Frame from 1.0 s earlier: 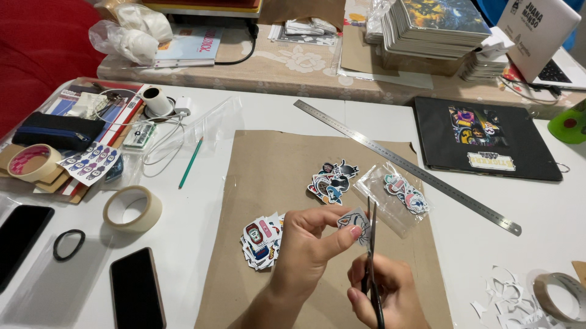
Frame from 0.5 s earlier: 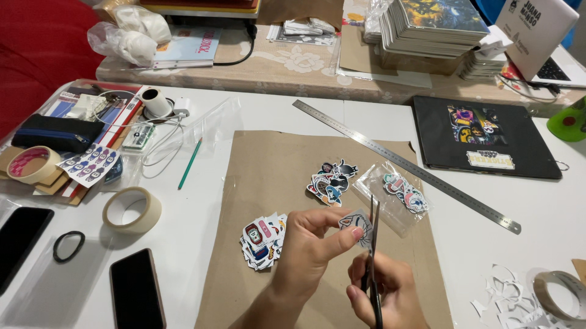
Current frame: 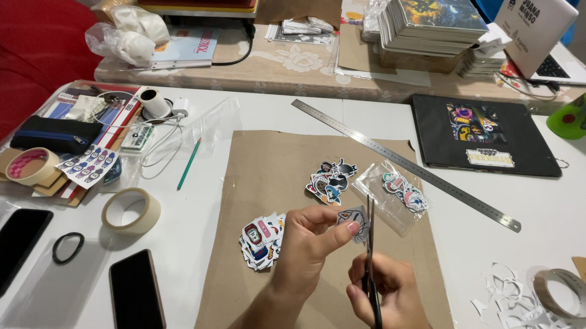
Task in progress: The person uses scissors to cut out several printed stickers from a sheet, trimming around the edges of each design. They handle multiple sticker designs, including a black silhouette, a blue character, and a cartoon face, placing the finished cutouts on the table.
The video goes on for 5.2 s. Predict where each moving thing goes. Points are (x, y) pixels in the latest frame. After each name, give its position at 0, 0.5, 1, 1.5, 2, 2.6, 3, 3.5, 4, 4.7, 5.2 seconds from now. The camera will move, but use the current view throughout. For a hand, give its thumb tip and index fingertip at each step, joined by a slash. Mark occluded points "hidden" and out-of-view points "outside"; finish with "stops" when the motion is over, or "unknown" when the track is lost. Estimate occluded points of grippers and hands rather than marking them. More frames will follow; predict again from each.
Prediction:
black-handled scissors: (370, 261) (368, 263) (369, 264) (371, 262) (374, 262) (374, 261) (375, 256) (373, 260) (368, 263) (367, 261) (398, 296)
gray cat face sticker: (353, 226) (351, 228) (352, 231) (352, 228) (358, 232) (358, 237) (356, 230) (353, 224) (345, 225) (345, 227) (341, 206)
left hand: (358, 225)/(357, 227) (356, 227)/(347, 229) (356, 233)/(347, 234) (356, 227)/(346, 231) (362, 232)/(358, 229) (362, 235)/(358, 239) (360, 230)/(359, 228) (355, 222)/(356, 217) (350, 221)/(352, 219) (351, 223)/(352, 224) (347, 206)/(342, 209)
right hand: (348, 287)/(358, 284) (345, 291)/(358, 286) (349, 292)/(359, 286) (350, 288)/(363, 285) (350, 289)/(361, 284) (350, 291)/(361, 284) (354, 287)/(364, 281) (354, 289)/(364, 286) (351, 292)/(361, 291) (351, 291)/(361, 289) outside/(390, 326)

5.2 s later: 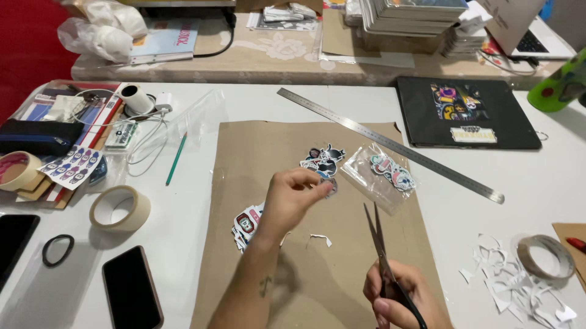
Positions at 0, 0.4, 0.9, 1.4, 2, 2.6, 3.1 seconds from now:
black-handled scissors: (385, 267) (375, 293) (354, 267) (387, 289) (290, 251) (443, 244) (507, 246)
left hand: (333, 185)/(328, 189) (314, 180)/(303, 166) (345, 245)/(348, 237) (335, 240)/(343, 229) (265, 191)/(268, 185) (259, 193)/(260, 186) (253, 227)/(244, 207)
right hand: (373, 301)/(379, 296) (378, 327)/(371, 322) (358, 281)/(350, 281) (381, 315)/(361, 291) (282, 256)/(280, 232) (443, 235)/(445, 231) (518, 232)/(515, 232)

